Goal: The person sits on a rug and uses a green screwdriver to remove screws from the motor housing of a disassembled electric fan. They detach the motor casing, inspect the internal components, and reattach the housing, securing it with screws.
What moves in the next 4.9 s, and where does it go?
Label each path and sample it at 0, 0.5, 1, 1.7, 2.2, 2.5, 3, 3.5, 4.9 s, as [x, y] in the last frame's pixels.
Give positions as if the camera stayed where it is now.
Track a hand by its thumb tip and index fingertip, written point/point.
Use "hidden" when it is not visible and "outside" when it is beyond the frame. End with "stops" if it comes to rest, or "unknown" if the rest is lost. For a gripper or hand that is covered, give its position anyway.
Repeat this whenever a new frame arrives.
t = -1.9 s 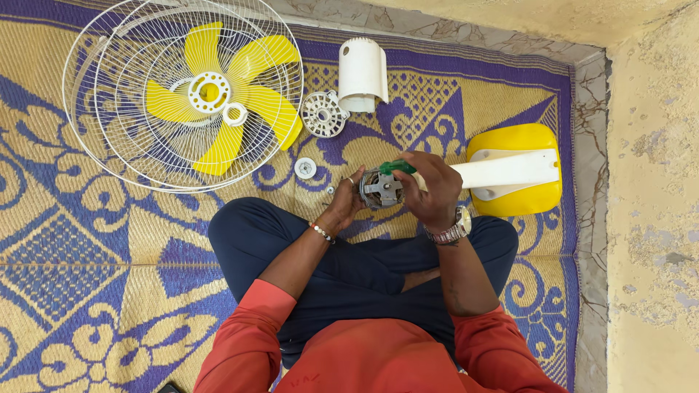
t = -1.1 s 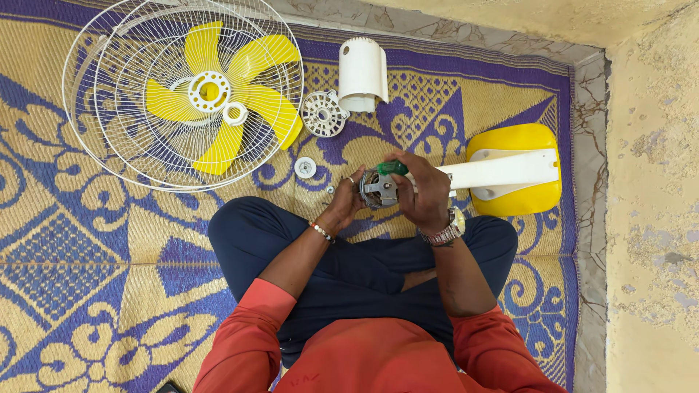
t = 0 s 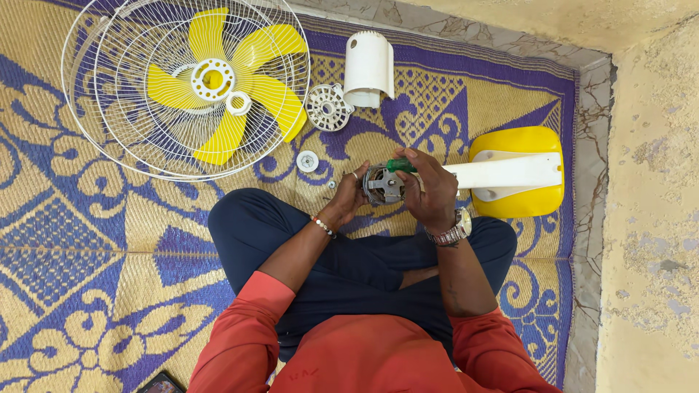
right hand: [401, 168]/[408, 148] [400, 168]/[406, 149] [405, 162]/[406, 144] [395, 167]/[406, 148] [403, 160]/[407, 148] [399, 162]/[404, 149] [398, 162]/[409, 148] [402, 161]/[397, 143] [388, 166]/[395, 156]

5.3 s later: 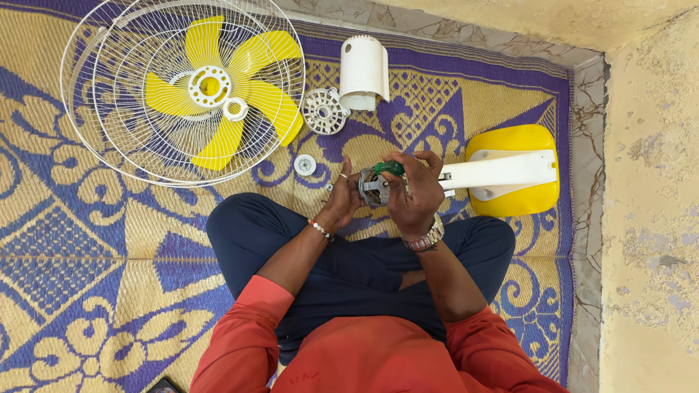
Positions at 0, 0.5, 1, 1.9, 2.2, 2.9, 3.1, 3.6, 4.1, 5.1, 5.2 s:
green-handled screwdriver: [386, 168] [387, 170] [419, 181] [426, 167] [423, 171] [396, 167] stops
left hand: [343, 159]/[380, 173] [343, 158]/[380, 173] [344, 158]/[382, 174] [360, 165]/[379, 176] stops
right hand: [384, 168]/[392, 157] [388, 166]/[398, 156] [434, 183]/[441, 170] [427, 169]/[444, 152] [423, 171]/[443, 156] [396, 167]/[411, 150] [395, 166]/[408, 149] stops

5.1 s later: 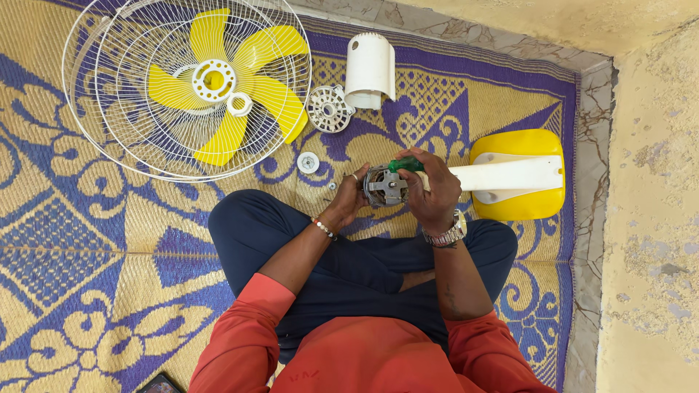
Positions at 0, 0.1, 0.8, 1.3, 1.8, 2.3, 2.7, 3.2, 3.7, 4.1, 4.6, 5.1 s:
green-handled screwdriver: [401, 165] [399, 165] [396, 168] [397, 171] [460, 166] [444, 169] [436, 169] [435, 169] [432, 169] [430, 169] [430, 167] [441, 167]
left hand: [363, 164]/[382, 175] [363, 164]/[382, 175] [349, 158]/[385, 174] [347, 158]/[385, 173] [357, 163]/[382, 176] [364, 164]/[382, 177] stops
right hand: [400, 165]/[413, 150] [400, 167]/[410, 149] [398, 166]/[401, 158] [398, 167]/[404, 156] [475, 171]/[497, 161] [452, 167]/[464, 154] [440, 168]/[453, 155] [437, 169]/[449, 157] [434, 169]/[447, 156] [429, 169]/[439, 157] [428, 169]/[439, 151] [440, 159]/[444, 154]

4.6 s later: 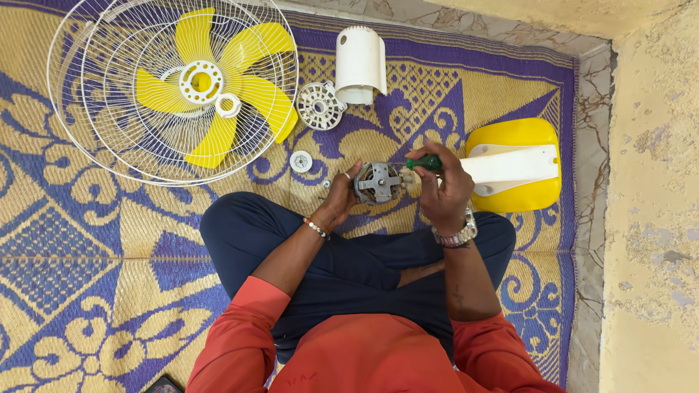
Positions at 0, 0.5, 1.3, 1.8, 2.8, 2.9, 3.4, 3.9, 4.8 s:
green-handled screwdriver: [419, 163] [431, 162] [445, 204] [439, 208] [438, 205] [438, 205] [443, 198] [428, 203] [427, 197]
right hand: [417, 164]/[428, 145] [430, 154]/[434, 148] [452, 209]/[467, 190] [439, 214]/[454, 196] [437, 209]/[454, 191] [437, 209]/[455, 190] [443, 201]/[463, 185] [416, 206]/[437, 190] [433, 196]/[433, 173]

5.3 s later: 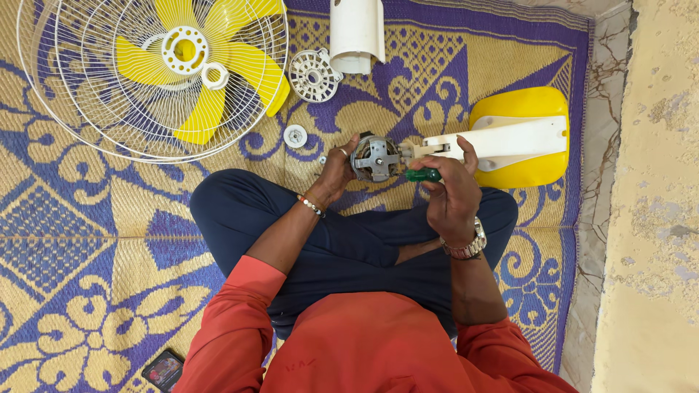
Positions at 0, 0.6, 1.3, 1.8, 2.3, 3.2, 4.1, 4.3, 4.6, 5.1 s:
green-handled screwdriver: [418, 175] [425, 177] [405, 186] [396, 181] [377, 183] [381, 180] [403, 196] [411, 192] [420, 202] [364, 202]
metal fan motor on white and yellow stand: [376, 159] [376, 158] [377, 157] [377, 156] [372, 155] [375, 156] [373, 158] [366, 159] [358, 163] [359, 161]
left hand: [354, 134]/[374, 146] [354, 133]/[372, 148] [353, 132]/[374, 149] [353, 131]/[375, 150] [353, 131]/[375, 148] [353, 133]/[375, 148] [351, 135]/[371, 144] [347, 138]/[367, 147] [337, 143]/[352, 142] [337, 138]/[359, 145]
right hand: [429, 169]/[424, 162] [434, 177]/[437, 165] [415, 192]/[430, 172] [395, 187]/[419, 168] [384, 186]/[381, 172] [392, 177]/[394, 163] [401, 195]/[404, 186] [405, 193]/[409, 184] [412, 201]/[417, 190] [367, 208]/[359, 196]

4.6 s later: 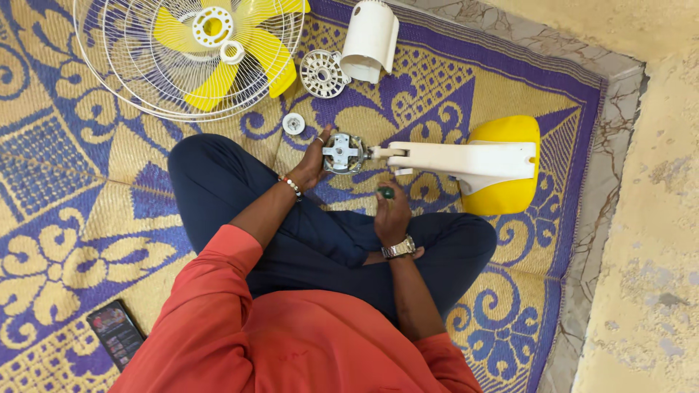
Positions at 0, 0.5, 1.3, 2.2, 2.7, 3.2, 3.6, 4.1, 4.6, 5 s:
green-handled screwdriver: [386, 193] [338, 187] hidden [336, 180] stops
black gearbox with white knob: hidden hidden [323, 114] hidden hidden hidden hidden [341, 133] [338, 99] [331, 108]
left hand: [327, 129]/[343, 133] [326, 123]/[348, 136] [338, 132]/[345, 130] [343, 134]/[351, 139] [341, 135]/[349, 139] [341, 139]/[347, 138] [335, 141]/[345, 145] stops
right hand: [380, 192]/[386, 184] [341, 195]/[335, 181] [365, 152]/[354, 146] [358, 171]/[355, 158] [359, 168]/[355, 159] [383, 177]/[378, 179] [359, 113]/[369, 122] [370, 140]/[368, 137] [368, 115]/[362, 94] [347, 131]/[349, 108]

